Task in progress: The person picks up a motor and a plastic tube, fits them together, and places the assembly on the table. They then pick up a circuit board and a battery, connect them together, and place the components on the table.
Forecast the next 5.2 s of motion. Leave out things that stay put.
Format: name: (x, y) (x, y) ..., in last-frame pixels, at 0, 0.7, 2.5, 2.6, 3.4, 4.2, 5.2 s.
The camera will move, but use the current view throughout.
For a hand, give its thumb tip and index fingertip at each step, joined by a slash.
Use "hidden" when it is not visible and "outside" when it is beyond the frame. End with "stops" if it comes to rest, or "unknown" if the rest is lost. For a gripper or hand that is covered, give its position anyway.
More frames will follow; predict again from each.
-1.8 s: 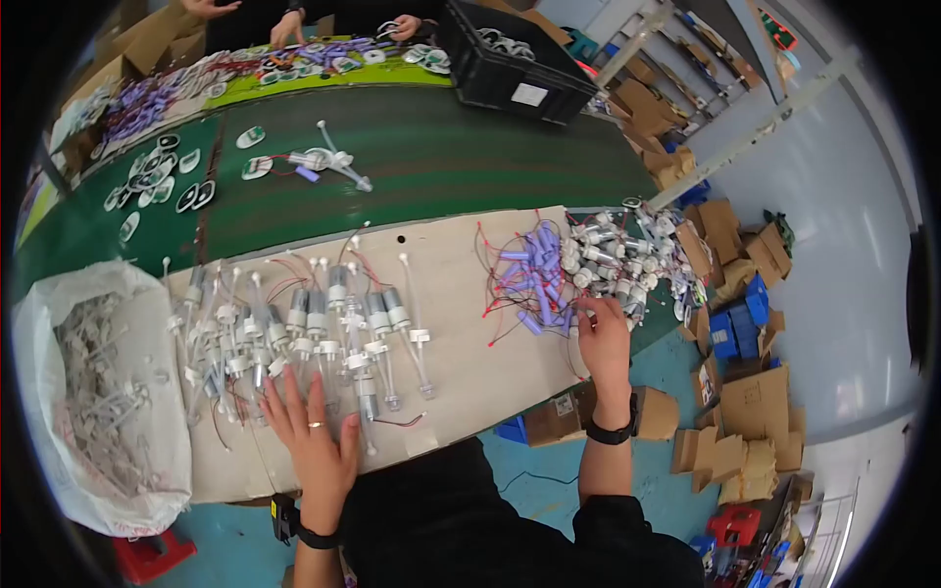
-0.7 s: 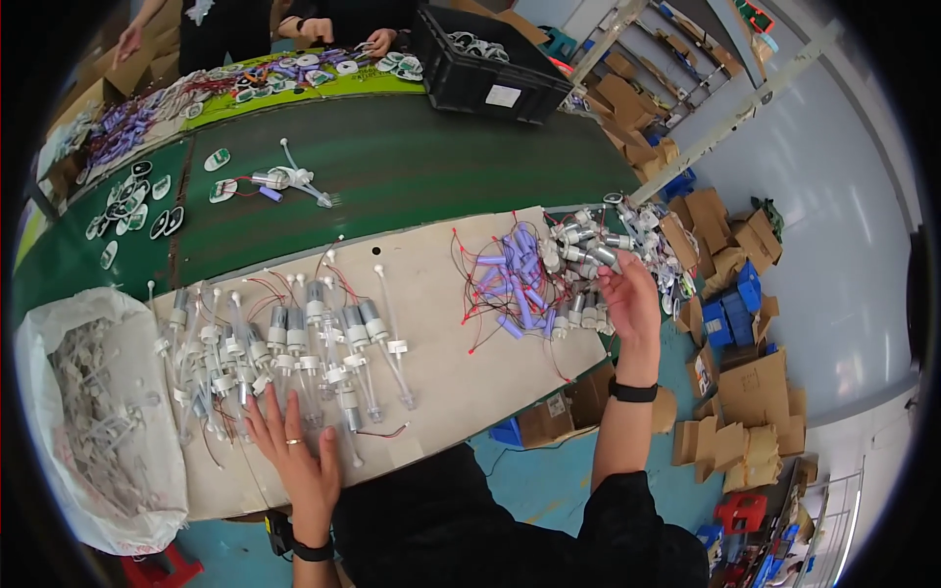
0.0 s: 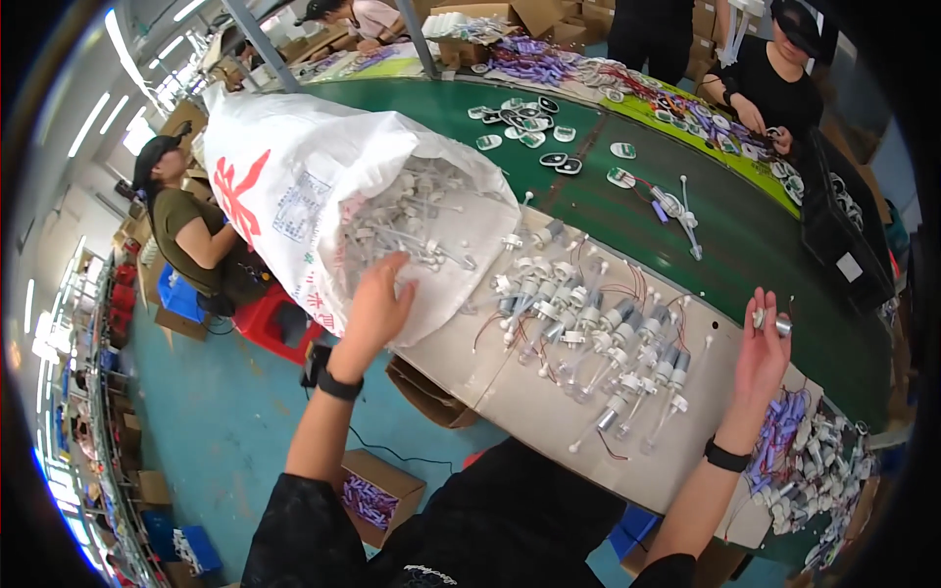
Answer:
silver and white pump motor: (773, 322) (757, 332) (747, 331) (747, 331) (746, 331) (736, 319) (670, 444)
clear plastic tube with white fitting: hidden (435, 257) (701, 315) (700, 315) (698, 314) (698, 293) (703, 371)
left hand: (410, 285)/(407, 257) (416, 265)/(427, 245) (711, 299)/(718, 306) (711, 300)/(719, 307) (716, 311)/(722, 313) (720, 298)/(722, 288) (680, 418)/(686, 387)
right hand: (773, 318)/(776, 306) (757, 324)/(759, 311) (743, 337)/(750, 319) (744, 337)/(750, 319) (738, 336)/(749, 321) (730, 337)/(752, 302) (790, 340)/(782, 314)

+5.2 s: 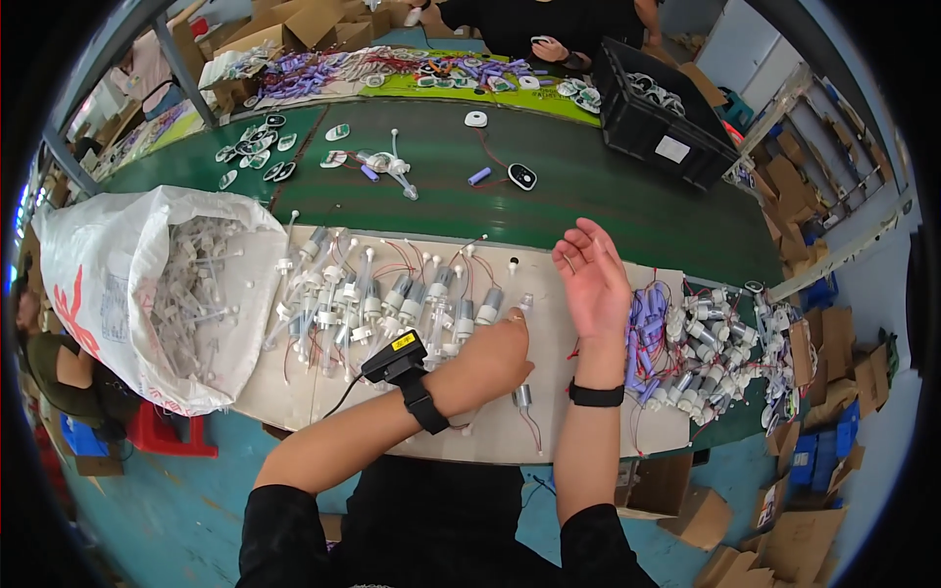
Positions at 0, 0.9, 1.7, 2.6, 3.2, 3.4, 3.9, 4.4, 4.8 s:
silver and white pump motor: (520, 391) (566, 362) hidden hidden hidden hidden hidden hidden hidden
clear plastic tube with white fitting: (522, 309) (525, 338) (565, 160) (528, 170) (500, 157) stops
oval circuit board with wired purple battery: (522, 176) (522, 176) (514, 178) (462, 148) (473, 148) stops
left hand: (518, 363)/(511, 331) (578, 335)/(557, 310) (522, 194)/(512, 175) (454, 141)/(456, 140) (472, 151)/(474, 154) (473, 148)/(474, 152) (465, 148)/(466, 135) stops
right hand: (603, 242)/(584, 220) (574, 410)/(579, 366) (607, 145)/(608, 146) (513, 164)/(512, 162) (489, 157)/(489, 154) (485, 157)/(486, 154) (489, 155)/(489, 149) stops

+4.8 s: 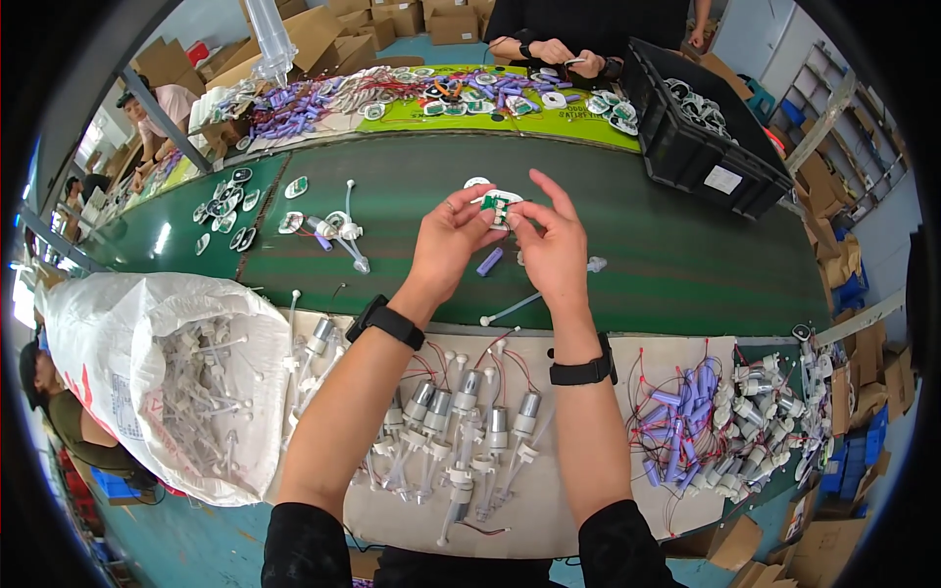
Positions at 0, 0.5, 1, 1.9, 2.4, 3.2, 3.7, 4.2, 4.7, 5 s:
silver and white pump motor: hidden (514, 257) (514, 257) (480, 232) (465, 223) (403, 278) stops
clear plastic tube with white fitting: (534, 297) (534, 297) (534, 297) (534, 297) (500, 259) (422, 331) stops
oval circuit board with wired purple battery: (500, 209) (498, 207) (494, 203) (492, 208) (411, 189) (356, 247) stops
left hand: (489, 212)/(490, 188) (492, 214)/(496, 188) (486, 210)/(489, 186) (485, 213)/(490, 190) (406, 183)/(404, 168) (65, 367)/(47, 305) (127, 354)/(118, 306) (220, 402)/(231, 353) (446, 512)/(436, 470) (449, 510)/(435, 466)
right hand: (517, 217)/(513, 208) (518, 215)/(515, 208) (515, 215)/(511, 208) (510, 215)/(506, 205) (578, 197)/(579, 182) (328, 523)/(294, 505) (329, 531)/(292, 524) (433, 507)/(398, 482) (750, 469)/(757, 453) (715, 420)/(728, 398)

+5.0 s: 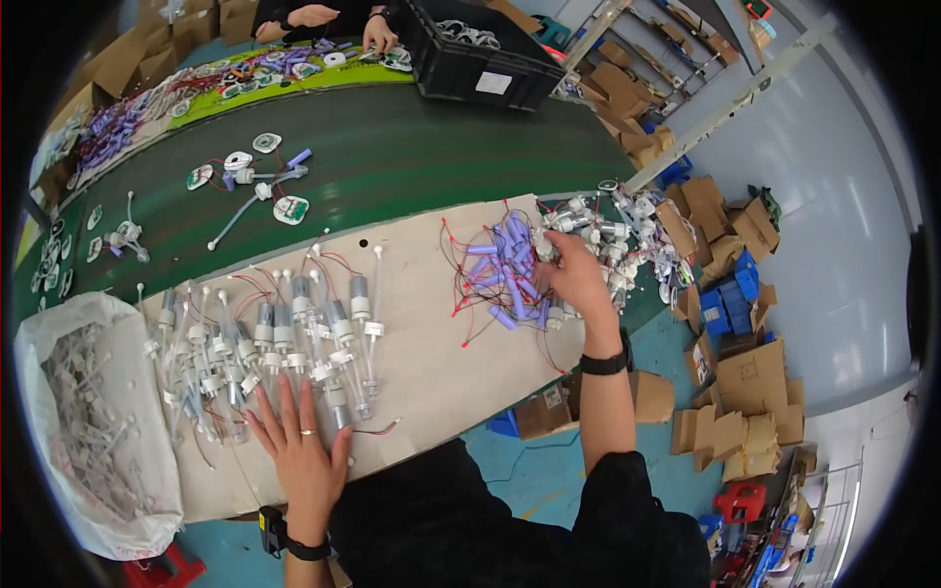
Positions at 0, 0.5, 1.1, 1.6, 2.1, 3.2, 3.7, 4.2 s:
silver and white pump motor: (544, 245) (578, 247) (590, 270) hidden hidden hidden hidden hidden
silver and white pump motor: hidden hidden hidden (574, 234) (604, 208) (371, 218) (371, 225) (379, 214)
clear plastic tube with white fitting: hidden hidden hidden hidden hidden hidden (65, 376) (237, 252)
left hand: (340, 431)/(304, 385) (341, 431)/(305, 386) (344, 431)/(306, 387) (342, 431)/(306, 388) (339, 432)/(301, 389) (90, 401)/(72, 390) (73, 374)/(70, 390) (226, 231)/(254, 217)
right hand: (545, 262)/(548, 241) (588, 238)/(588, 230) (589, 275)/(588, 260) (574, 244)/(575, 224) (621, 200)/(599, 188) (369, 223)/(374, 207) (371, 221)/(362, 203) (392, 208)/(368, 194)

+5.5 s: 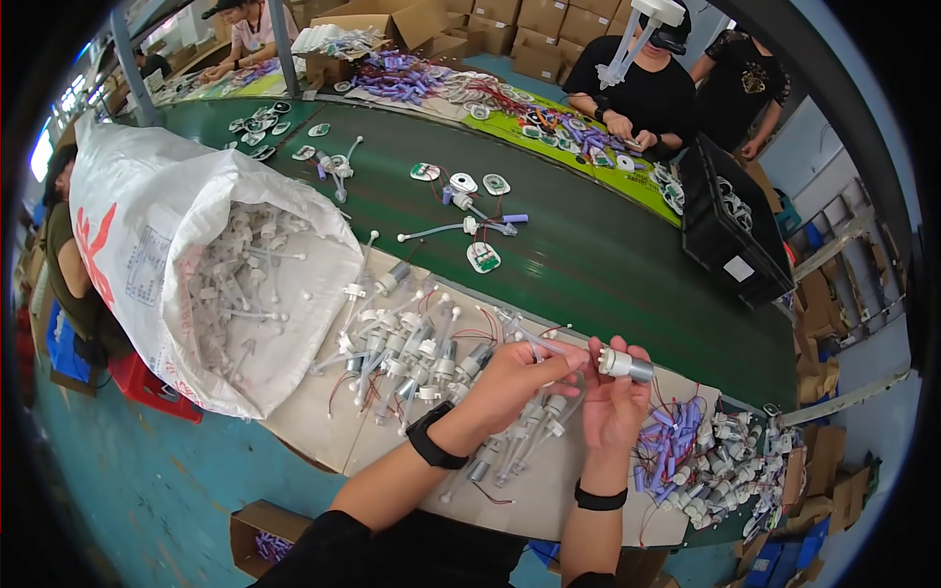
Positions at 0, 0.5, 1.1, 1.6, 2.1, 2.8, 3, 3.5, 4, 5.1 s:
silver and white pump motor: (625, 366) (622, 363) (611, 361) (603, 364) (622, 350) (690, 293) (699, 298) (689, 306) (655, 308) hidden
clear plastic tube with white fitting: (550, 367) (544, 372) (545, 370) (543, 372) (560, 368) (651, 333) (659, 341) (662, 339) (643, 334) (611, 325)
oval circuit board with wired purple battery: (482, 257) (482, 257) (482, 257) (482, 257) (482, 257) (449, 240) (450, 239) (600, 246) (571, 272) (569, 264)
left hand: (571, 351)/(585, 356) (569, 352)/(581, 354) (565, 347)/(575, 354) (565, 350)/(574, 354) (575, 349)/(585, 354) (459, 247)/(424, 228) (451, 253)/(423, 225) (598, 250)/(601, 232) (566, 271)/(568, 250) (569, 261)/(571, 256)
right hand: (625, 381)/(632, 347) (624, 377)/(629, 348) (609, 373)/(613, 344) (595, 379)/(608, 349) (623, 350)/(642, 315) (697, 262)/(679, 267) (701, 260)/(678, 274) (700, 255)/(689, 245) (625, 262)/(620, 256) (587, 265)/(587, 263)

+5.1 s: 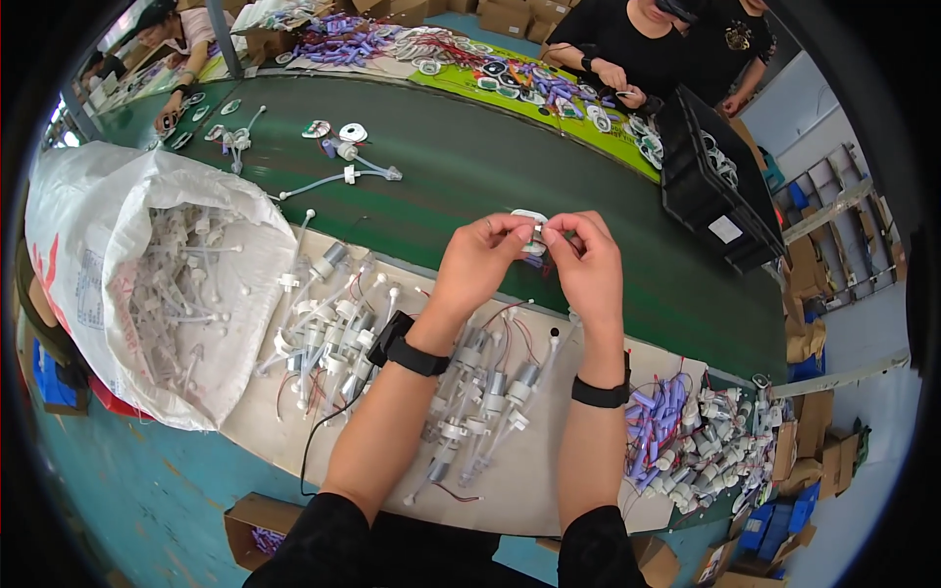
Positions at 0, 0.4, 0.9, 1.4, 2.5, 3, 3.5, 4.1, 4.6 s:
silver and white pump motor: hidden hidden hidden hidden (575, 260) (548, 190) (529, 183) stops
clear plastic tube with white fitting: (572, 318) (571, 325) hidden hidden (577, 323) (542, 232) (531, 216) stops
oval circuit board with wired purple battery: (529, 231) (526, 229) (526, 228) (522, 226) (596, 182) (549, 139) (488, 152) stops
oval circuit board with wired purple battery: hidden hidden hidden hidden hidden (538, 242) (538, 242) (487, 234) (450, 197)
left hand: (528, 228)/(531, 222) (516, 227)/(516, 209) (517, 229)/(518, 207) (513, 225)/(514, 203) (589, 171)/(586, 154) (547, 130)/(542, 121) (473, 175)/(455, 153) (441, 241)/(450, 205) (478, 173)/(444, 163)
right hand: (549, 232)/(550, 229) (544, 232)/(544, 224) (543, 237)/(542, 225) (539, 234)/(538, 222) (643, 227)/(646, 211) (726, 255)/(726, 241) (721, 253)/(719, 241) (692, 251)/(690, 237) (533, 359)/(554, 348)

